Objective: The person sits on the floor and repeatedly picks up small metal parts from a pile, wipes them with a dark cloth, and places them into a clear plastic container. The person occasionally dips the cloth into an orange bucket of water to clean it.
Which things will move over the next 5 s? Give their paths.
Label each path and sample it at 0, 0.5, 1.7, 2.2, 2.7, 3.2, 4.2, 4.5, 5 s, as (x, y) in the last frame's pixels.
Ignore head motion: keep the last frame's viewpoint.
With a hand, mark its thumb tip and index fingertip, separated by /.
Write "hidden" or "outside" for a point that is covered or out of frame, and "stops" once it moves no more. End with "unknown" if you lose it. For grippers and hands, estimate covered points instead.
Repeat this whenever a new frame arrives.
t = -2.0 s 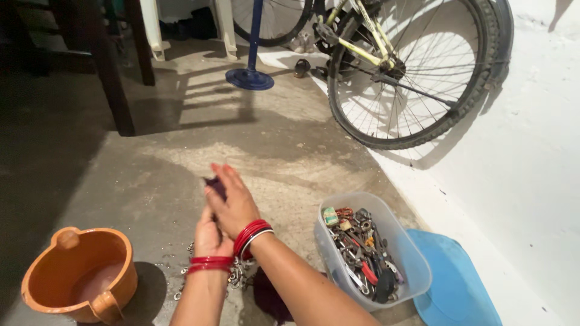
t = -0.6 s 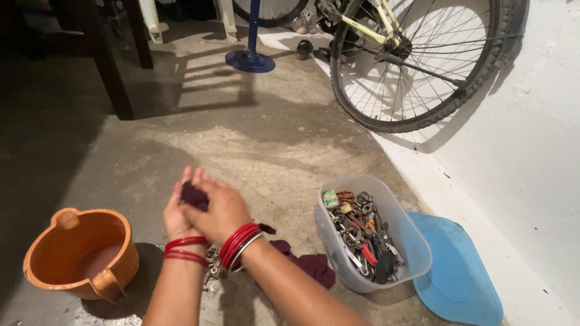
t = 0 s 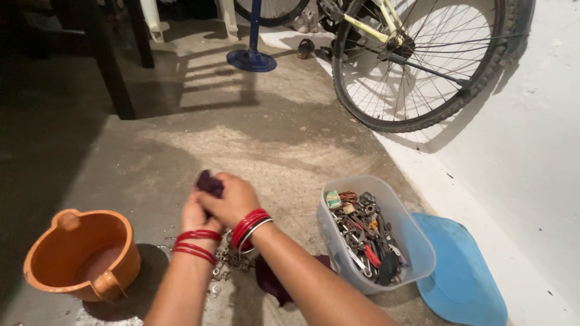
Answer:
dark purple cloth: (209, 184) (210, 181) (150, 251) (172, 287) stops
maroon cloth: (283, 275) (283, 275) (283, 275) (294, 277) (260, 188) (260, 178) (243, 169) (258, 156) (198, 193)
handful of small metal parts: hidden (212, 207) (141, 203) (174, 206) (199, 208) hidden hidden (201, 212) hidden
left hand: (204, 186)/(208, 174) (200, 187)/(211, 181) (134, 204)/(133, 193) (166, 193)/(170, 190) (191, 185)/(196, 187) (221, 181)/(240, 167) (204, 186)/(222, 176) (188, 189)/(196, 192) (191, 184)/(207, 171)
right hand: (199, 195)/(207, 183) (208, 182)/(221, 170) (173, 228)/(162, 229) (259, 269)/(270, 238) (258, 158)/(255, 158) (224, 172)/(228, 152) (239, 141)/(220, 136) (272, 124)/(242, 117) (196, 203)/(192, 170)

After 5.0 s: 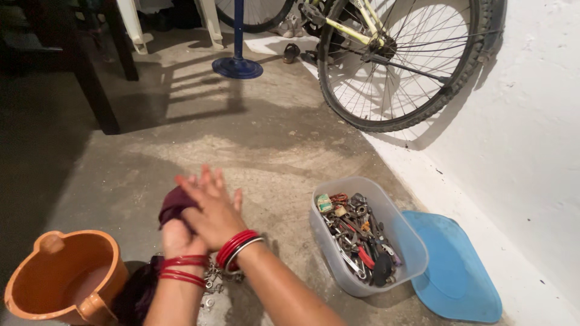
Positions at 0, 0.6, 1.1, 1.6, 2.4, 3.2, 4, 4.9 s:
maroon cloth: (177, 205) (153, 203) (266, 178) (290, 240) stops
handful of small metal parts: hidden hidden (212, 210) (203, 206) (244, 209) hidden hidden hidden
left hand: (182, 194)/(197, 180) (148, 186)/(161, 169) (205, 191)/(215, 177) (177, 189)/(202, 170) (222, 170)/(257, 164) (327, 184)/(333, 183) (400, 222)/(401, 228) (398, 203)/(398, 213)
right hand: (187, 212)/(182, 179) (165, 211)/(148, 183) (275, 167)/(271, 164) (252, 188)/(247, 183) (235, 200)/(228, 200) (321, 186)/(318, 181) (390, 225)/(385, 219) (402, 226)/(396, 222)

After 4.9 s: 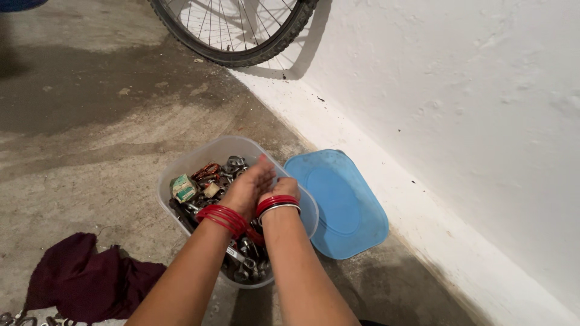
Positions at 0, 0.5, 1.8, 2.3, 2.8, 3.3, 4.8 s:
left hand: (265, 161)/(274, 168) (132, 164)/(209, 151) outside outside outside outside (4, 323)/outside
right hand: (284, 179)/(279, 175) (297, 175)/(260, 154) outside outside outside outside outside

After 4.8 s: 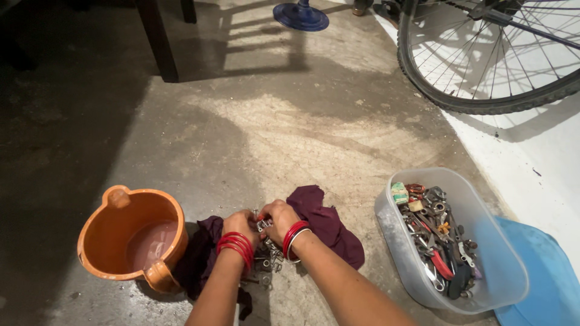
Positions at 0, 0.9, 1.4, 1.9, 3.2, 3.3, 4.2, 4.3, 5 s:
dark purple cloth: (199, 254) (199, 254) (199, 254) (199, 254) (199, 254) (223, 306) (296, 133) (291, 141) (289, 163)
handful of small metal parts: (263, 225) (257, 219) (259, 222) (260, 225) (221, 201) (219, 200) (236, 194) (238, 188) (288, 198)
left hand: (263, 234)/(254, 222) (255, 226)/(252, 215) (252, 234)/(265, 213) (255, 210)/(266, 211) (220, 188)/(227, 179) (217, 186)/(224, 178) (236, 172)/(237, 161) (232, 173)/(237, 159) (273, 175)/(282, 162)
right hand: (265, 232)/(262, 217) (260, 222)/(258, 213) (266, 216)/(258, 212) (271, 215)/(265, 209) (220, 253)/(221, 234) (191, 279)/(195, 251) (359, 111)/(316, 106) (349, 110)/(314, 108) (305, 154)/(304, 131)

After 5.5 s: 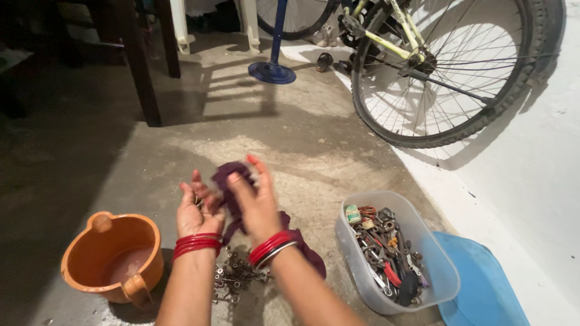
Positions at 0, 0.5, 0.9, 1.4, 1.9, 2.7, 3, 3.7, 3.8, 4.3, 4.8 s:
dark purple cloth: (232, 184) (236, 198) (226, 213) (245, 194) (234, 200) (234, 200) (234, 203) (243, 204) (232, 197) (101, 242) (127, 265)
handful of small metal parts: (198, 201) (210, 206) (219, 209) (230, 214) (226, 221) (230, 218) (229, 225) hidden hidden hidden hidden
left hand: (186, 176)/(197, 165) (222, 192)/(238, 179) (206, 201)/(220, 188) (220, 190)/(231, 179) (207, 202)/(222, 185) (223, 205)/(232, 198) (217, 212)/(230, 207) (209, 227)/(222, 227) (205, 228)/(220, 232) (202, 227)/(210, 226) (203, 192)/(214, 191)
right hand: (232, 176)/(240, 160) (230, 202)/(238, 187) (218, 221)/(225, 204) (239, 187)/(240, 185) (228, 194)/(230, 191) (229, 206)/(234, 192) (237, 186)/(240, 192) (236, 185)/(236, 186) (220, 178)/(224, 180) (121, 195)/(129, 183) (230, 192)/(224, 190)

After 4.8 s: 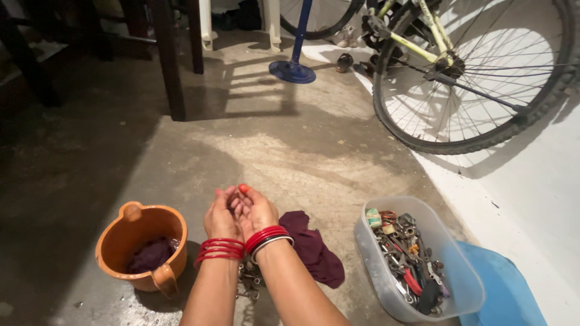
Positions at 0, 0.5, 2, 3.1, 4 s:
maroon cloth: (313, 248) (313, 248) (270, 198) (251, 199) (310, 181)
left hand: (222, 187)/(231, 187) (228, 186)/(244, 178) (258, 195)/(265, 189) (243, 191)/(254, 180) (265, 188)/(267, 178)
right hand: (248, 189)/(242, 187) (221, 196)/(239, 172) (265, 184)/(264, 175) (248, 211)/(241, 197) (330, 160)/(312, 154)

